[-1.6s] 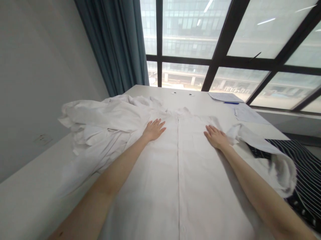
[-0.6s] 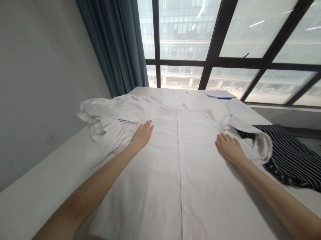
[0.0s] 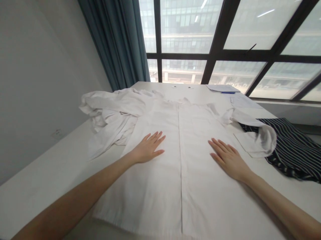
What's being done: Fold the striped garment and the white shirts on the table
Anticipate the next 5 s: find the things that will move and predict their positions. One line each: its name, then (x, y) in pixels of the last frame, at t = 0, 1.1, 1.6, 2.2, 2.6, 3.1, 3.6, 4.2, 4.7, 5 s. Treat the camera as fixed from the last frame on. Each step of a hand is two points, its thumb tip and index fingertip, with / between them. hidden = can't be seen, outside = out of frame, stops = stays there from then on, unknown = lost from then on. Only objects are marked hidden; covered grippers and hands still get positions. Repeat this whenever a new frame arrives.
left hand: (163, 150)/(165, 136) (161, 197)/(171, 171) (161, 239)/(177, 204) outside/(169, 222) (162, 229)/(161, 234) (166, 214)/(182, 194) outside (184, 163)/(187, 150) unknown
right hand: (212, 153)/(209, 142) (224, 170)/(221, 153) (214, 202)/(200, 180) (207, 233)/(198, 232) (208, 235)/outside (208, 200)/(196, 192) (210, 195)/(198, 181) (198, 155)/(189, 147) (225, 152)/(223, 141) (212, 145)/(207, 135)

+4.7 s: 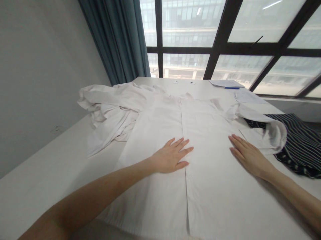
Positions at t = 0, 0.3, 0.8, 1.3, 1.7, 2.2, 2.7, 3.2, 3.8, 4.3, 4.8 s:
right hand: (231, 149)/(228, 138) (217, 142)/(211, 132) (208, 125)/(207, 119) (216, 124)/(214, 119) (216, 124)/(214, 120) (215, 124)/(214, 120) (216, 124)/(214, 120) (216, 123)/(214, 119) (222, 126)/(220, 121) (212, 158)/(204, 145) (238, 166)/(232, 149)

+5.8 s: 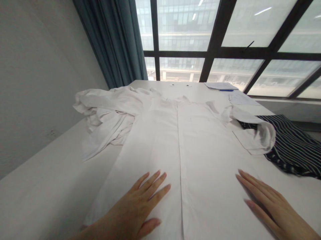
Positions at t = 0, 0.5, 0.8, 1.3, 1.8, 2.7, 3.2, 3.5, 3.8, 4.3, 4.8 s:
white button-up shirt: (179, 151) (179, 151) (179, 151) (179, 151) (179, 151) (179, 151) (179, 144) stops
left hand: (154, 218)/(172, 190) (174, 153)/(177, 152) (182, 123)/(180, 116) (182, 124)/(179, 117) (179, 121)/(176, 114) (164, 112)/(165, 107) (167, 107)/(165, 105) (168, 107)/(168, 104) (170, 108)/(168, 103) (166, 94)/(167, 95) (172, 104)/(173, 101)
right hand: (246, 203)/(238, 178) (220, 151)/(211, 144) (193, 123)/(188, 119) (203, 117)/(202, 113) (191, 116)/(189, 114) (185, 114)/(180, 112) (193, 105)/(192, 104) (185, 103)/(189, 97) (189, 100)/(188, 99) (190, 106)/(189, 105) (193, 103)/(189, 104)

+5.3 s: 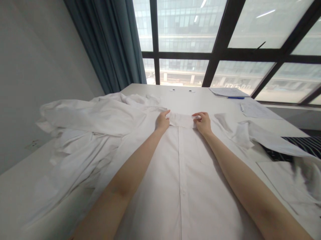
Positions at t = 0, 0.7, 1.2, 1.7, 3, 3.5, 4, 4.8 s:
left hand: (168, 119)/(171, 110) (169, 118)/(168, 107) (168, 118)/(170, 113) (172, 118)/(175, 115) (176, 116)/(177, 116) (176, 121)/(180, 117) (175, 121)/(178, 119) (173, 120)/(177, 115)
right hand: (195, 119)/(192, 116) (194, 119)/(193, 111) (197, 120)/(194, 117) (190, 120)/(190, 117) (188, 119)/(188, 118) (191, 120)/(187, 117) (195, 118)/(194, 119) (195, 122)/(191, 119)

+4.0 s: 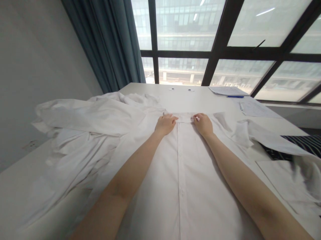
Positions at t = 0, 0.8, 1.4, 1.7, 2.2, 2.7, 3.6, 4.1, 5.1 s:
white button-up shirt: (179, 168) (179, 168) (179, 168) (179, 168) (179, 168) (179, 168) (179, 170) (179, 170) (179, 190)
left hand: (174, 120)/(177, 118) (172, 119)/(176, 115) (180, 123)/(179, 116) (177, 121)/(175, 115) (182, 126)/(184, 120) (178, 124)/(176, 116) (170, 125)/(168, 117) (168, 124)/(168, 118) (184, 179)/(186, 162)
right hand: (194, 117)/(193, 118) (194, 121)/(190, 119) (192, 122)/(188, 116) (194, 121)/(192, 115) (190, 121)/(188, 115) (190, 121)/(190, 114) (193, 124)/(194, 118) (194, 124)/(194, 120) (296, 138)/(302, 131)

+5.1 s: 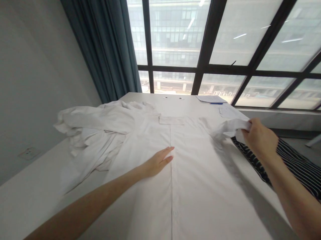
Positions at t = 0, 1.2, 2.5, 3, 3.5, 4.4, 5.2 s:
left hand: (174, 156)/(176, 149) (175, 166)/(179, 156) (147, 173)/(151, 164) (149, 184)/(156, 184) (155, 199)/(155, 200) (178, 134)/(181, 131) (181, 136)/(184, 131)
right hand: (241, 128)/(246, 123) (188, 160)/(185, 161) (211, 143)/(212, 136) (214, 145)/(216, 138) (212, 146)/(214, 141) (207, 128)/(208, 130) (198, 125)/(199, 121)

